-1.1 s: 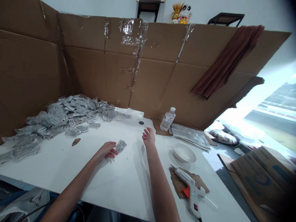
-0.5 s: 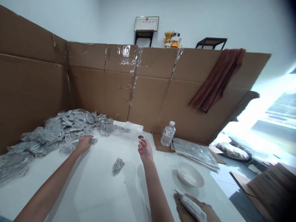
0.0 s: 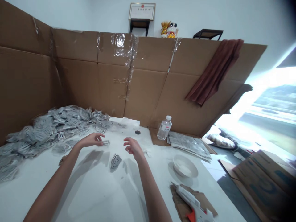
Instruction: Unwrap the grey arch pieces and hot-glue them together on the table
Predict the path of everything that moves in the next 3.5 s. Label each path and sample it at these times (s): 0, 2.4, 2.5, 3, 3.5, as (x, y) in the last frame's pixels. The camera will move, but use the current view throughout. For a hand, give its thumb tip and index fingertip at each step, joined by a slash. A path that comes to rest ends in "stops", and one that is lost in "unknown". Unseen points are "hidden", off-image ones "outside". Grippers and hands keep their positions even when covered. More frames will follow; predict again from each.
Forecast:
grey arch piece: (105, 142) (125, 154) stops
right hand: (127, 138)/(125, 140) (144, 136)/(147, 135) (143, 136)/(146, 135) (139, 137)/(139, 136) (121, 146)/(121, 145)

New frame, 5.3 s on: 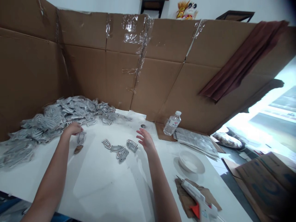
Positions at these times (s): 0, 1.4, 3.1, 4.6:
right hand: (141, 130)/(140, 129) (122, 144)/(122, 147) (144, 129)/(142, 128) (140, 129)/(142, 124)

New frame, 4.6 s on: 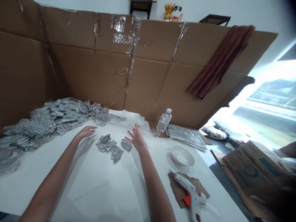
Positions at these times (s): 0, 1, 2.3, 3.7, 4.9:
left hand: (97, 131)/(98, 129) (104, 129)/(107, 130) (110, 134)/(113, 135) (109, 149)/(111, 140) (106, 155)/(111, 146)
right hand: (133, 128)/(135, 123) (122, 134)/(121, 133) (123, 139)/(122, 141) (130, 155)/(133, 144) (112, 173)/(114, 155)

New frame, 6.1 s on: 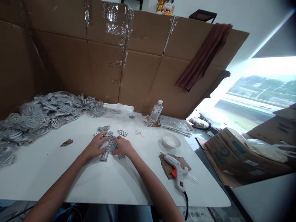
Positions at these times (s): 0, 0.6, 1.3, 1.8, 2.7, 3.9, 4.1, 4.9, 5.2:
grey arch piece: (105, 155) (105, 155) (102, 155) (108, 154) (107, 153) (107, 153) (107, 153) (106, 150) (107, 149)
grey arch piece: (122, 133) (122, 133) (122, 133) (122, 133) (122, 133) (135, 151) hidden hidden hidden
grey arch piece: (121, 155) (121, 155) (121, 155) (115, 153) stops
grey arch piece: (113, 146) (113, 147) (131, 156) (121, 154) (123, 156) stops
grey arch piece: hidden hidden (122, 143) (122, 143) (130, 152) (130, 157) stops
left hand: (104, 148)/(110, 139) (102, 144)/(107, 137) (98, 150)/(107, 139) (102, 149)/(109, 140) (108, 152)/(111, 145) (104, 143)/(107, 140) (103, 143)/(107, 139) (102, 145)/(107, 139) (101, 146)/(108, 141)
right hand: (113, 154)/(113, 140) (118, 147)/(117, 142) (135, 157)/(136, 155) (122, 157)/(124, 155) (131, 156)/(132, 148) (136, 146)/(135, 144) (116, 143)/(120, 134) (109, 146)/(114, 137) (111, 145)/(114, 141)

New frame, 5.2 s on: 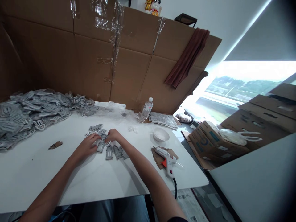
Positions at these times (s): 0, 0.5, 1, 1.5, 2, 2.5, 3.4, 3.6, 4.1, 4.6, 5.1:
grey arch piece: (105, 138) (120, 132) (127, 138) (134, 143) stops
grey arch piece: hidden (104, 137) (104, 137) (104, 137) (110, 134) (129, 133) (127, 131) stops
grey arch piece: hidden hidden (108, 130) (108, 130) (108, 130) (108, 130) (114, 130) (123, 137) stops
grey arch piece: hidden hidden hidden hidden (100, 134) (100, 134) (100, 135) (100, 135) (110, 133) (110, 137) (114, 135)
left hand: (95, 145)/(102, 139) (96, 148)/(103, 140) (97, 147)/(104, 139) (96, 142)/(101, 138) (96, 142)/(100, 138) (96, 142)/(100, 138) (95, 140)/(99, 135) (94, 139)/(97, 132) (92, 139)/(92, 133) (96, 139)/(94, 134) (99, 134)/(98, 134)
right hand: (105, 143)/(108, 138) (121, 132)/(120, 132) unknown

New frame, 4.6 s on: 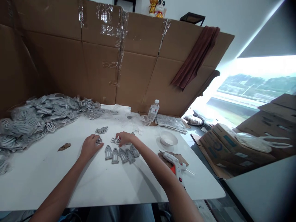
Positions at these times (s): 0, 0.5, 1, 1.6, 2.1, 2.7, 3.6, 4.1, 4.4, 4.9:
grey arch piece: (115, 141) (119, 138) (123, 141) (123, 141) (123, 141) (123, 141) hidden hidden hidden hidden
grey arch piece: (99, 140) (100, 138) (113, 138) (117, 142) (117, 143) (117, 143) hidden hidden hidden hidden
grey arch piece: (104, 129) (104, 129) (104, 129) (104, 129) (107, 129) (111, 141) hidden hidden hidden hidden
grey arch piece: (99, 131) (99, 131) (99, 131) (99, 131) (100, 131) (106, 138) hidden hidden hidden hidden
left hand: (102, 142)/(100, 137) (104, 137)/(104, 137) (116, 131)/(113, 137) (113, 134)/(112, 136) (97, 134)/(101, 127) (107, 140)/(105, 135) (116, 155)/(118, 144) (119, 154)/(118, 142) (118, 153)/(119, 143) (122, 157)/(121, 143)
right hand: (120, 147)/(116, 139) (123, 136)/(120, 136) (121, 138)/(120, 138) (113, 130)/(114, 128) (109, 124)/(110, 126) (117, 133)/(114, 132) (121, 151)/(122, 141) (123, 146)/(124, 139) (123, 156)/(125, 142) (124, 153)/(125, 143)

